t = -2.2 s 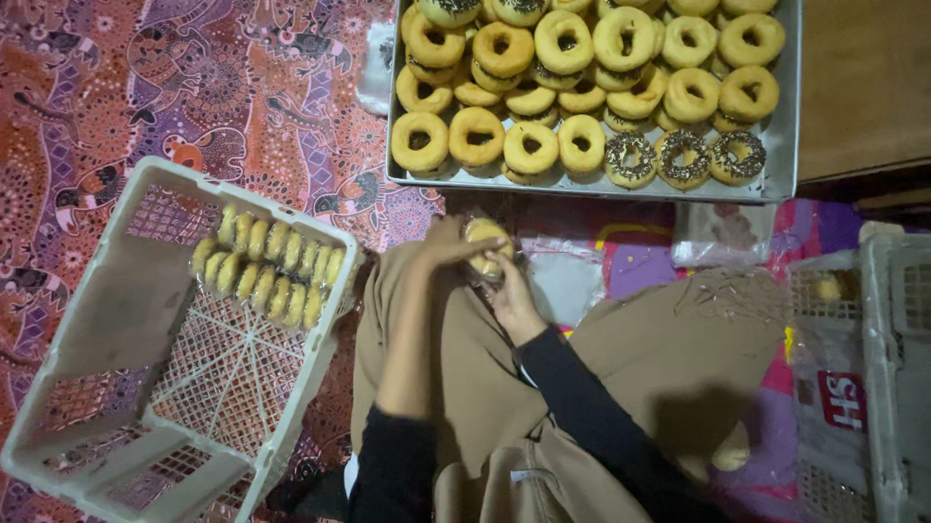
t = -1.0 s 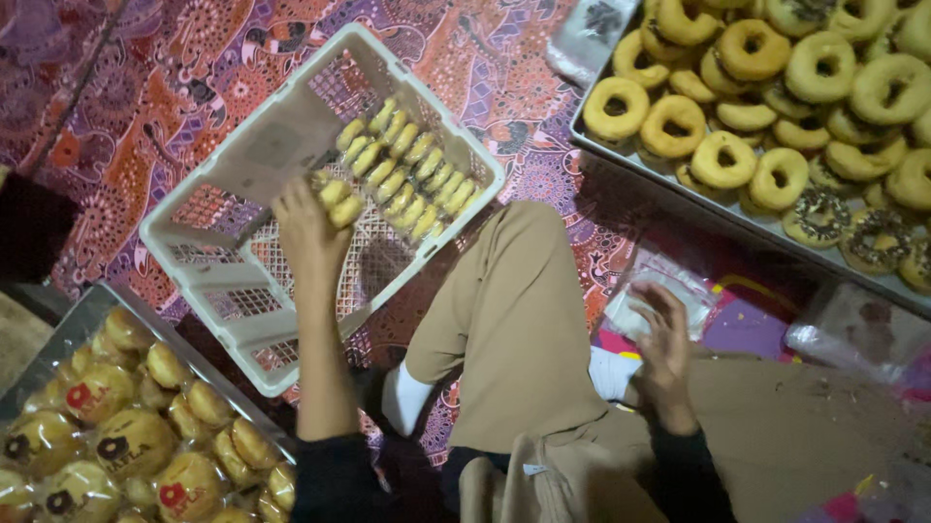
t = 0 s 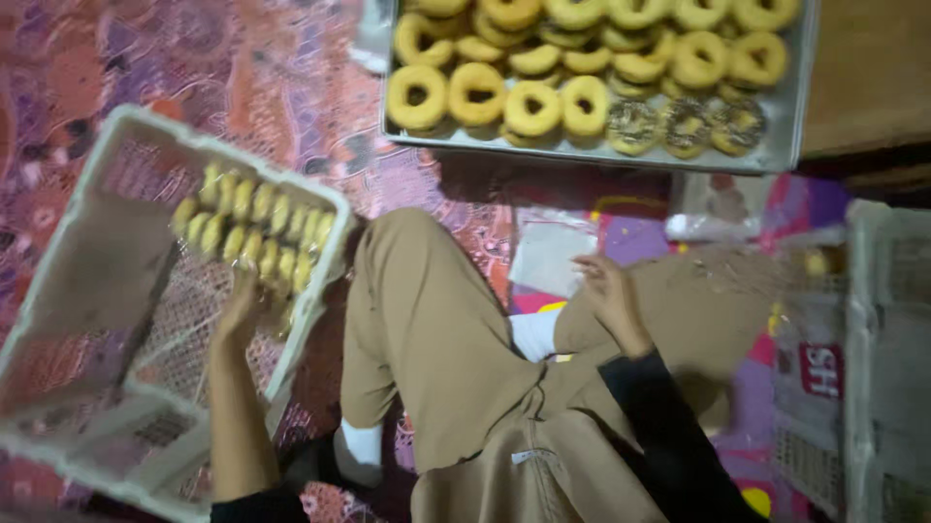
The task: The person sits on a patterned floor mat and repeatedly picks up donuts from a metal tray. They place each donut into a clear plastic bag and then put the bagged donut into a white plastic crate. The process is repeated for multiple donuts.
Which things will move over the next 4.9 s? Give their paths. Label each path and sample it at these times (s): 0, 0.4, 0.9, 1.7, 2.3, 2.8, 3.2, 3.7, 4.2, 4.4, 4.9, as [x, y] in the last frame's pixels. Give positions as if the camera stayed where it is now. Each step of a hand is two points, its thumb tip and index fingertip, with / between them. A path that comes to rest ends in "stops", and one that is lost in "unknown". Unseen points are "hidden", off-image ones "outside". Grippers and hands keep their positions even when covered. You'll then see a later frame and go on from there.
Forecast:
chocolate sprinkle donut: [585, 106] [585, 106] [585, 106] [585, 106] [581, 207] [534, 244] [623, 331] [649, 291] [543, 278] [480, 261] [501, 217]
clear plastic bag: hidden [557, 257] [559, 255] [559, 228] [480, 232] [548, 249] [631, 324] [652, 297] [543, 265] [481, 261] [498, 217]
left hand: [255, 264]/[243, 262] [277, 265]/[220, 257] [508, 246]/[507, 236] [498, 191]/[500, 190] [437, 211]/[462, 194] [541, 245]/[508, 184] [601, 279]/[590, 270] [645, 322]/[671, 305] [508, 215]/[504, 221] [454, 265]/[452, 273] [487, 206]/[484, 197]
right hand: [586, 280]/[579, 261] [563, 241]/[554, 228] [573, 253]/[564, 246] [572, 204]/[566, 186] [588, 242]/[621, 185] [582, 271]/[600, 236] [651, 284]/[666, 240] [659, 297]/[659, 295] [567, 256]/[568, 230] [513, 262]/[506, 279] [560, 260]/[561, 233]

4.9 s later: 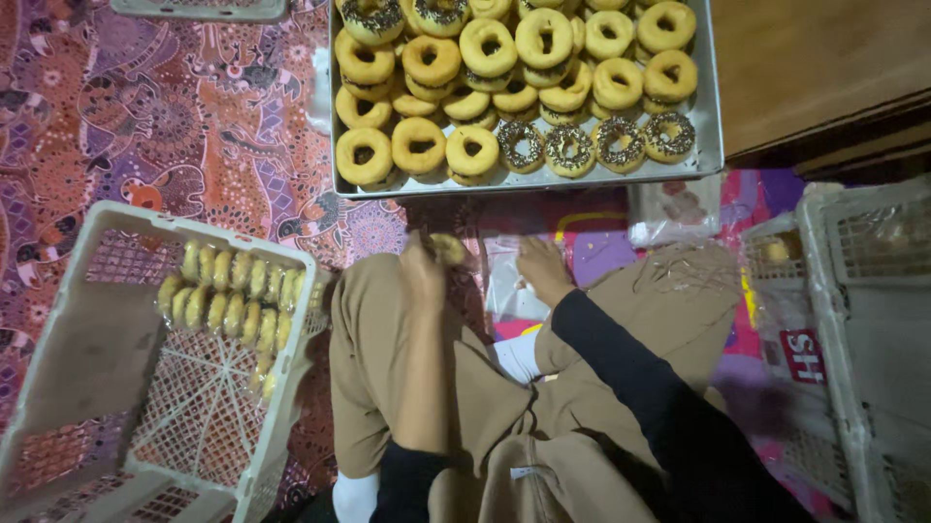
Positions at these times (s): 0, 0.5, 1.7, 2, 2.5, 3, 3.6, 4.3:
chocolate sprinkle donut: [447, 250] [427, 266] stops
chocolate sprinkle donut: [471, 150] [471, 150] [471, 150] [461, 156] [484, 284] [508, 284] [553, 303] [455, 287]
clear plastic bag: [447, 250] [430, 266] stops
clear plastic bag: [515, 279] [514, 278] [480, 271] [400, 280] [441, 274] [508, 297] [546, 308] [453, 275]
left hand: [436, 242]/[433, 233] [480, 277]/[478, 261] [440, 247]/[447, 227] [362, 263]/[380, 252] [404, 262]/[421, 235] [459, 282]/[437, 249] [536, 325]/[533, 320] [424, 256]/[421, 252]
right hand: [526, 280]/[522, 254] [518, 286]/[501, 261] [485, 309]/[468, 259] [443, 164]/[477, 138] [486, 318]/[502, 266] [504, 305]/[500, 287] [547, 329]/[549, 313] [487, 262]/[486, 263]

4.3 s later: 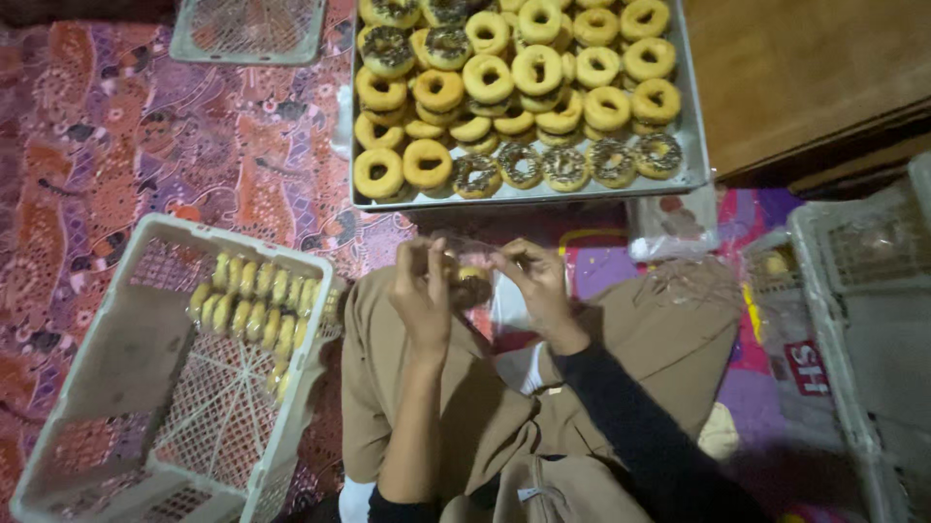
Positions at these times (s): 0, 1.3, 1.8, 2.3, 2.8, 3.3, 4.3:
chocolate sprinkle donut: [467, 283] hidden [450, 270] stops
chocolate sprinkle donut: [426, 163] [426, 163] [426, 163] [432, 161] [463, 234] [445, 272] [538, 270]
clear plastic bag: hidden [532, 286] [569, 304] [408, 277] [397, 278] [451, 275] [535, 277]
left hand: [439, 250]/[436, 247] [480, 253]/[465, 228] [591, 315]/[595, 305] [383, 268]/[392, 252] [357, 265]/[376, 244] [395, 298]/[398, 216] [527, 299]/[522, 284]
right hand: [498, 262]/[497, 265] [547, 292]/[546, 289] [552, 337]/[538, 298] [434, 193]/[462, 192] [459, 254]/[482, 174] [460, 309]/[477, 244] [560, 276]/[559, 263]

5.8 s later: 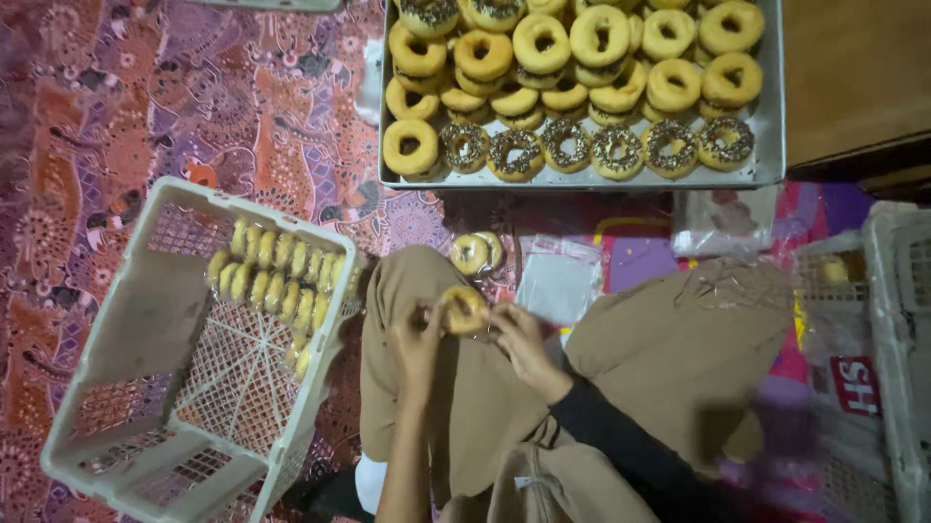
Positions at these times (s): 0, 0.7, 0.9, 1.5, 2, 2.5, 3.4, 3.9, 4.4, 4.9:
chocolate sprinkle donut: [486, 250] [496, 247] [497, 262] [500, 256] [230, 326] [247, 332] [268, 340] stops
chocolate sprinkle donut: [468, 254] [488, 241] [496, 255] [494, 245] [217, 321] [233, 326] [255, 334] stops
chocolate sprinkle donut: [463, 309] [587, 273] [525, 273] [505, 267] [242, 330] [259, 336] [282, 345] stops
chocolate sprinkle donut: [410, 147] [410, 147] [410, 147] [410, 147] [410, 147] [410, 147] [410, 147] [412, 153] [476, 265] [503, 279]
clear plastic bag: [487, 250] [496, 247] [497, 262] [501, 256] [230, 326] hidden hidden hidden hidden hidden
clear plastic bag: [468, 254] [488, 241] [496, 255] [494, 245] [215, 321] hidden hidden hidden hidden hidden
clear plastic bag: [463, 309] [587, 273] [525, 274] [505, 267] [246, 328] hidden hidden hidden hidden hidden
clear plastic bag: hidden hidden hidden hidden hidden [550, 285] [598, 271] [349, 286] [397, 258] [450, 268]
left hand: [443, 310]/[435, 315] [492, 259]/[481, 227] [492, 278]/[488, 233] [504, 244]/[484, 261] [259, 324]/[192, 319] [293, 325]/[248, 308] [625, 329]/[638, 297] [291, 280]/[306, 265] [342, 258]/[361, 231] [411, 270]/[429, 241]
right hand: [489, 316]/[491, 320] [605, 278]/[612, 273] [548, 280]/[555, 268] [509, 244]/[508, 237] [531, 264]/[504, 259] [569, 287]/[571, 270] [567, 319]/[575, 267] [399, 176]/[407, 130] [481, 298]/[493, 232] [525, 308]/[530, 260]

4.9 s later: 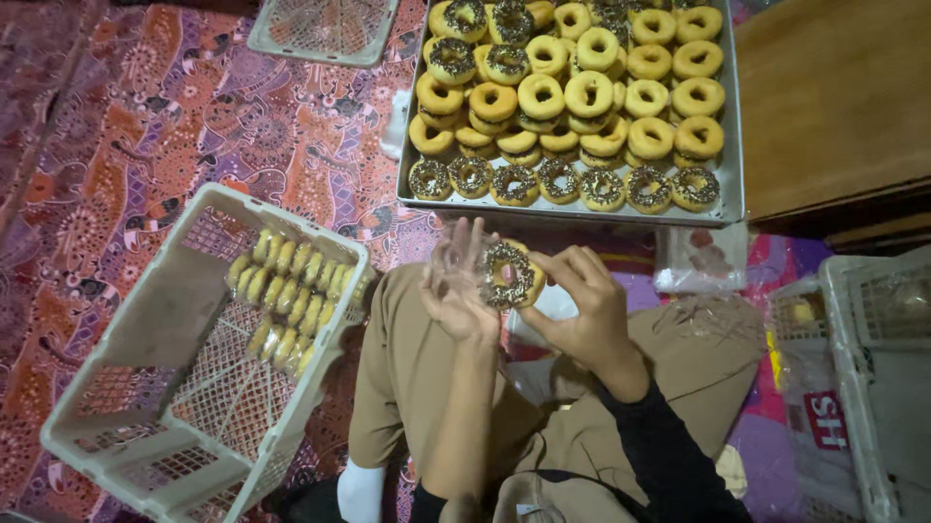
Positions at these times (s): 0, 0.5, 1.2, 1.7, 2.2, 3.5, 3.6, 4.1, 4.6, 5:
chocolate sprinkle donut: [508, 275] [510, 277] [571, 299] [610, 284] [600, 311] [491, 262] [491, 269] stops
chocolate sprinkle donut: [589, 93] [589, 93] [589, 93] [589, 93] [589, 93] [589, 93] [589, 93] [589, 93] [607, 86] [622, 185]
clear plastic bag: [460, 273] [499, 274] [566, 309] [604, 290] [592, 315] [491, 262] [491, 269] stops
clear plastic bag: hidden hidden hidden hidden hidden [548, 302] [547, 299] [531, 280] [447, 292] [458, 278]
left hand: [426, 267]/[444, 242] [444, 260]/[460, 238] [518, 289]/[513, 259] [595, 311]/[600, 295] [584, 330]/[586, 313] [521, 277]/[504, 253] [545, 286]/[531, 268] [530, 269]/[510, 242] [406, 270]/[416, 263] [422, 257]/[442, 248]
right hand: [526, 301]/[533, 255] [532, 303]/[537, 260] [561, 338]/[554, 321] [619, 308]/[619, 294] [708, 297]/[706, 274] [554, 306]/[553, 302] [556, 316]/[554, 313] [536, 319]/[526, 278] [586, 99]/[639, 82] [652, 190]/[629, 177]

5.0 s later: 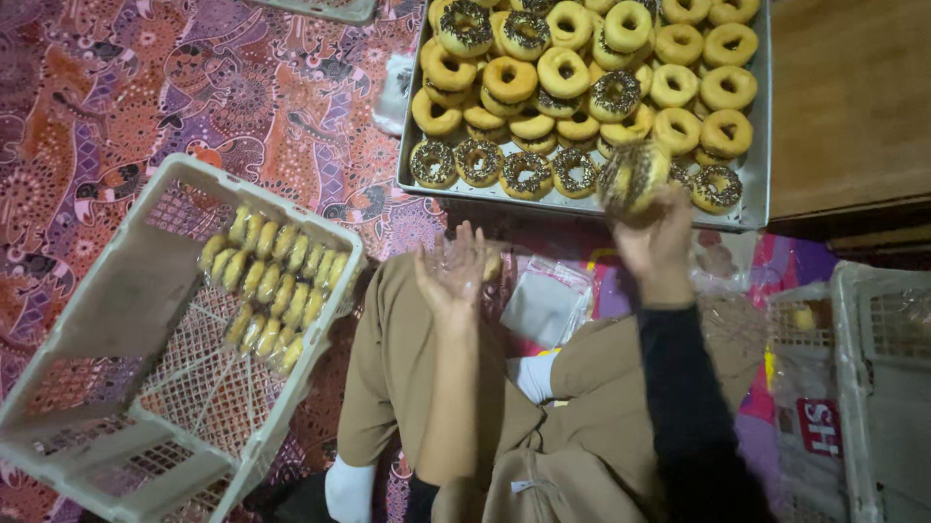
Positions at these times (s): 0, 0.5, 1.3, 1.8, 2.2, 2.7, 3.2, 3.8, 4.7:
chocolate sprinkle donut: [634, 180] [556, 300] [629, 384] [625, 342] [617, 345] [620, 355] [494, 294] [463, 292] [496, 260]
clear plastic bag: [454, 270] [545, 299] [628, 373] [621, 339] [611, 346] [611, 354] [496, 294] [462, 295] [496, 260]
left hand: [417, 247]/[437, 237] [483, 279]/[501, 248] [598, 334]/[586, 320] [587, 351]/[604, 324] [591, 363]/[584, 371] [572, 365]/[577, 357] [458, 279]/[452, 274] [431, 299]/[423, 301] [487, 271]/[491, 241]
right hand: [666, 188]/[640, 170] [541, 321]/[578, 281] [647, 322]/[659, 295] [618, 344]/[627, 336] [618, 366]/[616, 349] [750, 268]/[757, 277] [528, 280]/[525, 280] [492, 297]/[491, 301] [550, 298]/[555, 294]

